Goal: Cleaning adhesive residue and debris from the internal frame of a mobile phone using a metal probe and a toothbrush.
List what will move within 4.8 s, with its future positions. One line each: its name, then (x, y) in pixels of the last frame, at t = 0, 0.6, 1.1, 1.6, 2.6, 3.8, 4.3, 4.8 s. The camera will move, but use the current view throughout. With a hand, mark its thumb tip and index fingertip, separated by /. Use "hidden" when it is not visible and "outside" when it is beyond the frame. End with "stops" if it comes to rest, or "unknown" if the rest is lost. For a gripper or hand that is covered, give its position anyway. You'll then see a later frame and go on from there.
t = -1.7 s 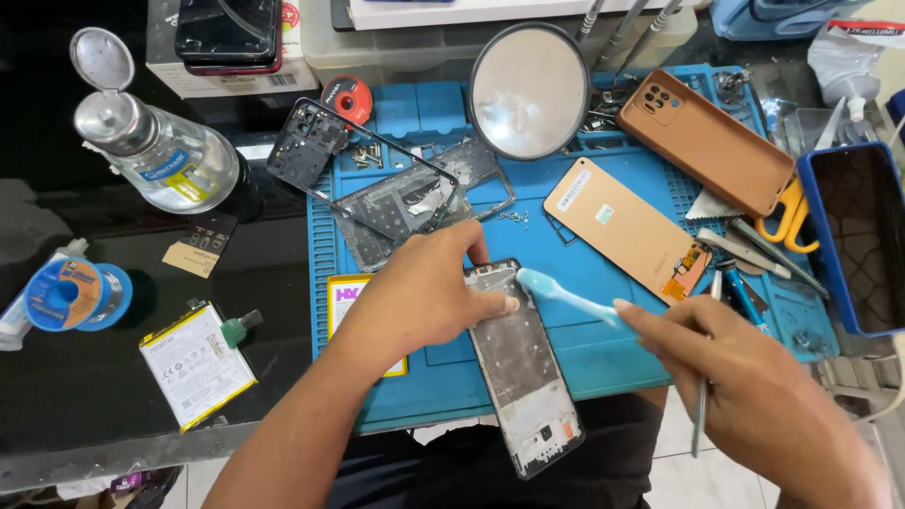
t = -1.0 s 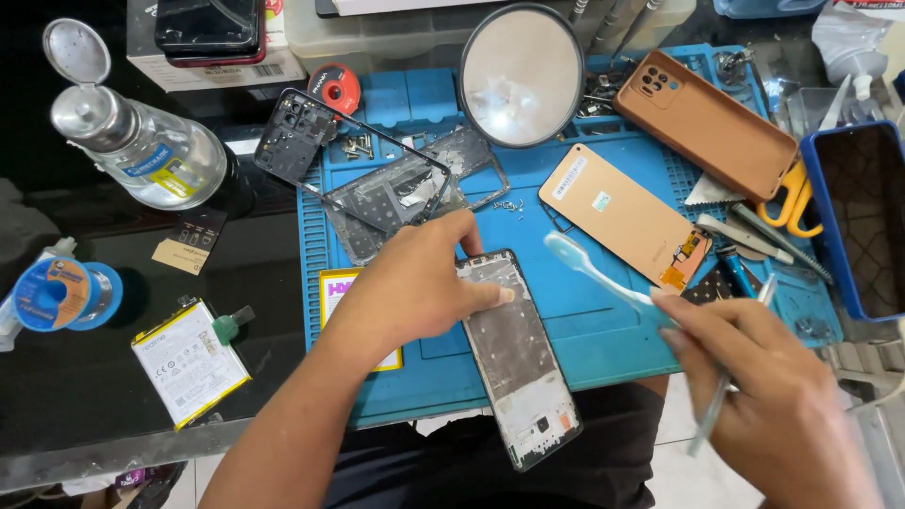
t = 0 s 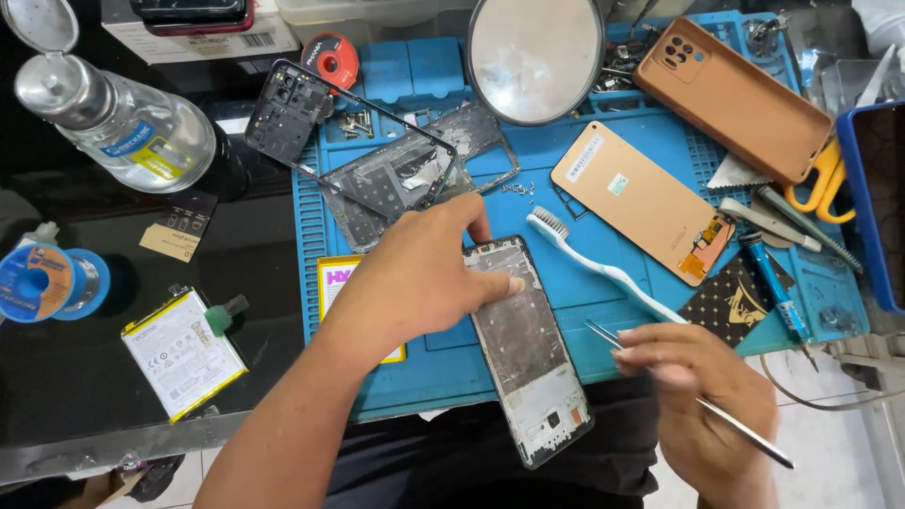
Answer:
metal probe (tweezers): (690, 394) (664, 432) (664, 431) (642, 451) (648, 445) (663, 392) (640, 377) (636, 420)
right hand: (668, 365)/(626, 361) (596, 410)/(604, 394) (591, 404)/(605, 391) (598, 428)/(600, 415) (595, 416)/(601, 401) (591, 346)/(605, 345) (575, 333)/(584, 335) (577, 370)/(589, 374)

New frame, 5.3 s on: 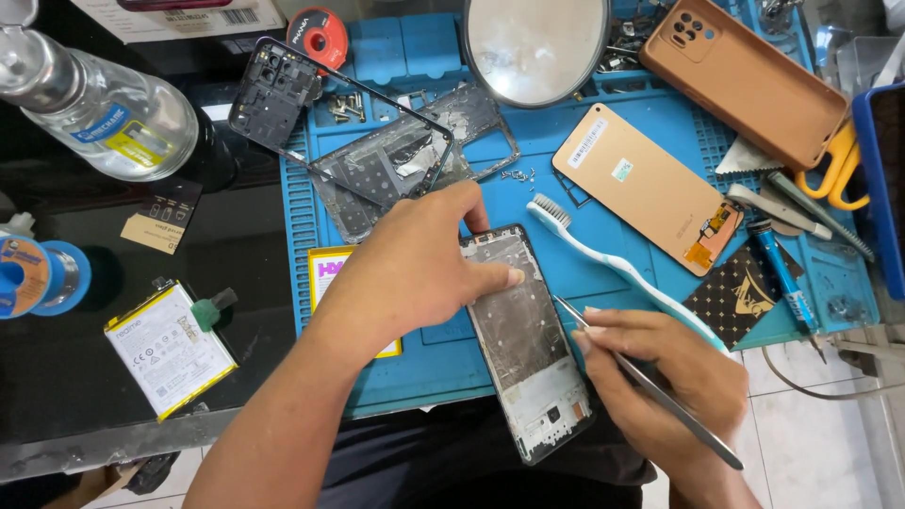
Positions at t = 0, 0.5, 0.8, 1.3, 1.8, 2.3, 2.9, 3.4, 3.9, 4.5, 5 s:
metal probe (tweezers): (648, 383) (655, 411) (649, 414) (649, 413) (640, 426) (626, 418) (629, 425) (627, 419) (627, 421) (634, 428) (627, 375)
right hand: (579, 332)/(589, 338) (588, 364)/(598, 364) (578, 369)/(594, 368) (583, 376)/(593, 370) (578, 387)/(588, 383) (570, 363)/(585, 373) (571, 368)/(587, 379) (571, 370)/(584, 375) (574, 369)/(584, 373) (576, 379)/(586, 382) (561, 326)/(575, 327)

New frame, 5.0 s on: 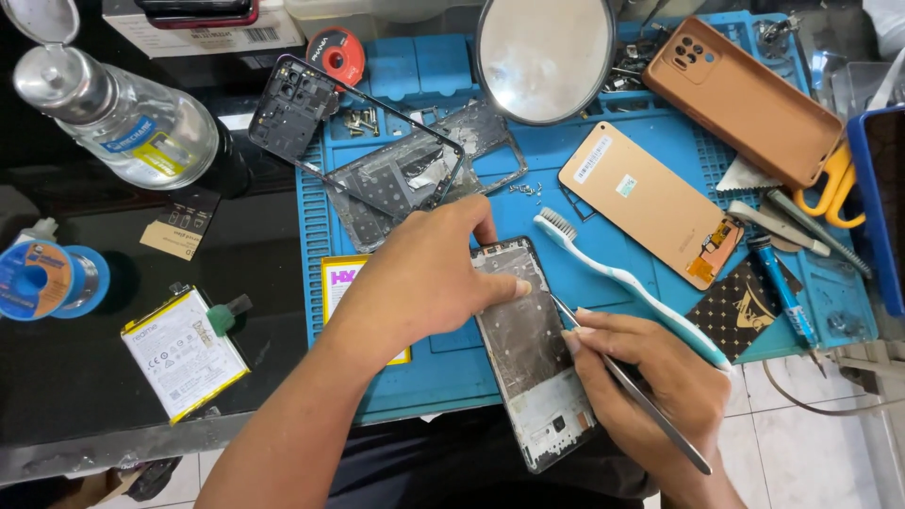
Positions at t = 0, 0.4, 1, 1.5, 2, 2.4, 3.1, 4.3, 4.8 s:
metal probe (tweezers): (631, 385) (623, 388) (612, 393) (614, 400) (617, 393) (612, 378) (624, 366) (613, 335) (607, 332)
right hand: (566, 336)/(580, 337) (565, 333)/(576, 344) (561, 330)/(569, 342) (563, 343)/(570, 353) (562, 340)/(570, 345) (561, 329)/(567, 337) (562, 317)/(570, 319) (556, 286)/(562, 291) (552, 282)/(560, 294)

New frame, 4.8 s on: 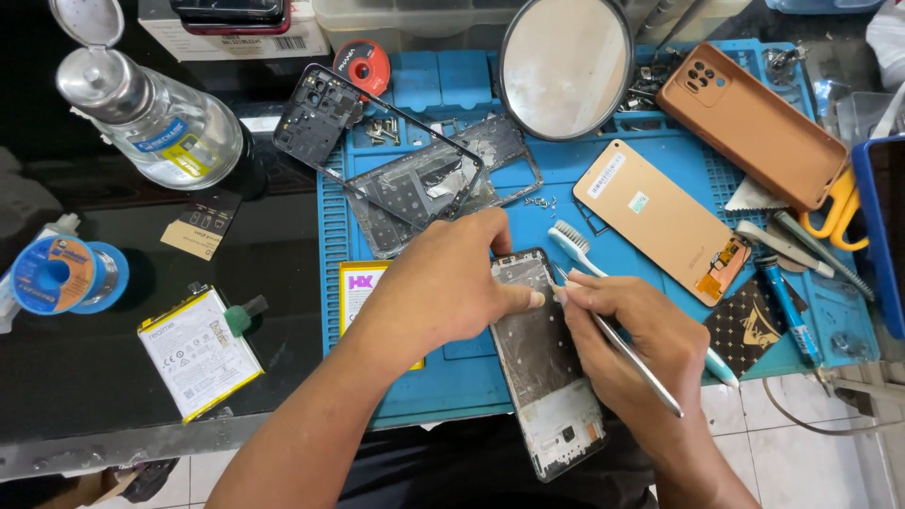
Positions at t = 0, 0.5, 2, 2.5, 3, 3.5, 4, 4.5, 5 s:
metal probe (tweezers): (619, 344) (623, 343) (632, 328) (630, 329) (621, 344) (633, 335) (628, 337) stops
right hand: (566, 293)/(574, 305) (564, 295)/(575, 298) (565, 288)/(579, 284) (564, 286)/(578, 282) (565, 292)/(577, 297) stops

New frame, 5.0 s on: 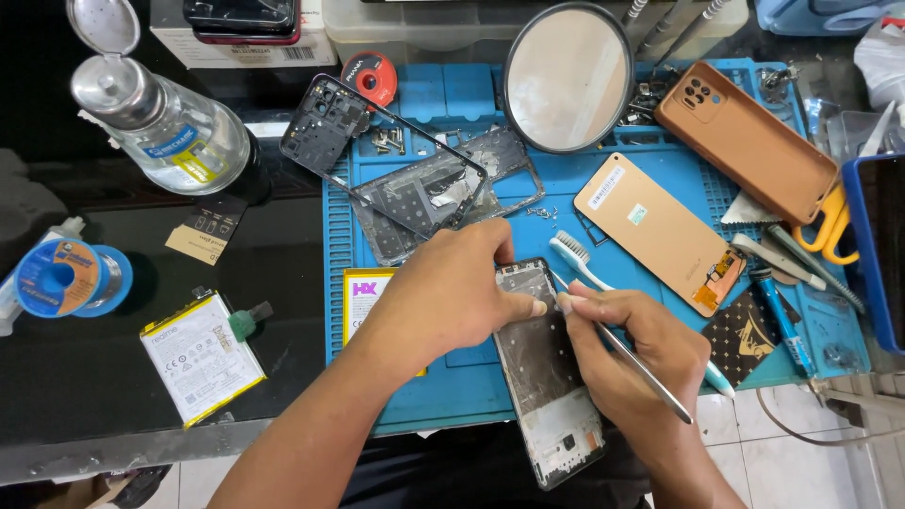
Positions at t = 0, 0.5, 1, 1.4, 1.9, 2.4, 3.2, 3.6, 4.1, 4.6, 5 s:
phone internal frame with metal plate: (546, 373) (545, 372) (546, 373) (545, 373) (546, 372) (545, 373) (544, 374) (544, 374) (544, 360) (509, 411) (508, 412)
metal probe (tweezers): (622, 349) (626, 354) (629, 346) (626, 344) (624, 340) (617, 343) (612, 357) (626, 363) (673, 377) (690, 416) (666, 415)
left hand: (539, 308)/(498, 282) (536, 308)/(499, 279) (541, 309)/(501, 281) (541, 309)/(501, 281) (540, 309)/(501, 280) (537, 309)/(501, 279) (539, 310)/(498, 284) (540, 309)/(500, 281) (554, 288)/(545, 275) (551, 329)/(540, 316) (529, 328)/(524, 326)
right hand: (568, 299)/(577, 313) (569, 306)/(579, 319) (570, 301)/(579, 304) (565, 301)/(576, 301) (564, 296)/(576, 296) (561, 295)/(571, 301) (562, 306)/(572, 315) (573, 309)/(581, 319) (617, 332)/(631, 333) (611, 359)/(634, 362) (597, 368)/(615, 375)

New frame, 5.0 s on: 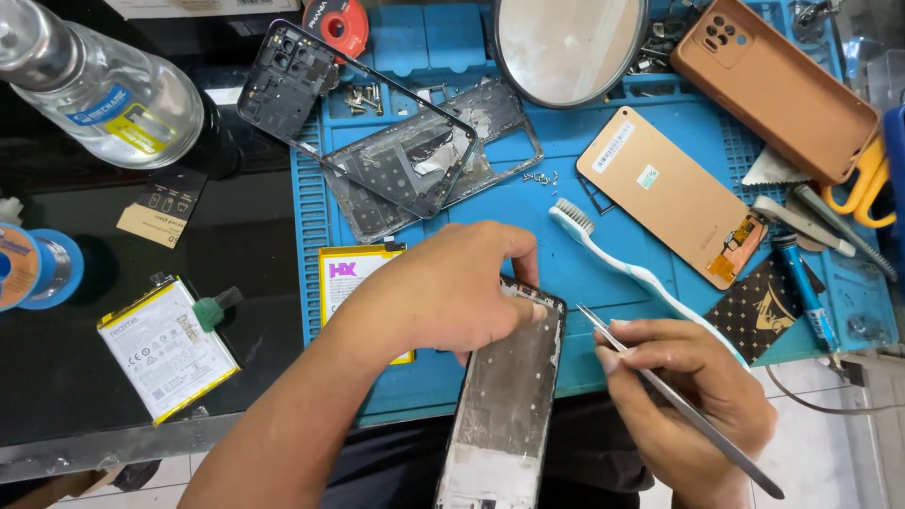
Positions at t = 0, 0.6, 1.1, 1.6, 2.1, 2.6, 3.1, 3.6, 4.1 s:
metal probe (tweezers): (680, 402) (672, 398) (660, 404) (651, 410) (647, 405) (650, 405) (651, 407) (639, 411) (651, 417)
right hand: (604, 350)/(624, 359) (595, 337)/(618, 352) (594, 339)/(612, 364) (589, 339)/(615, 373) (587, 333)/(611, 370) (591, 338)/(618, 372) (588, 338)/(616, 368) (586, 337)/(614, 382) (591, 346)/(623, 384)

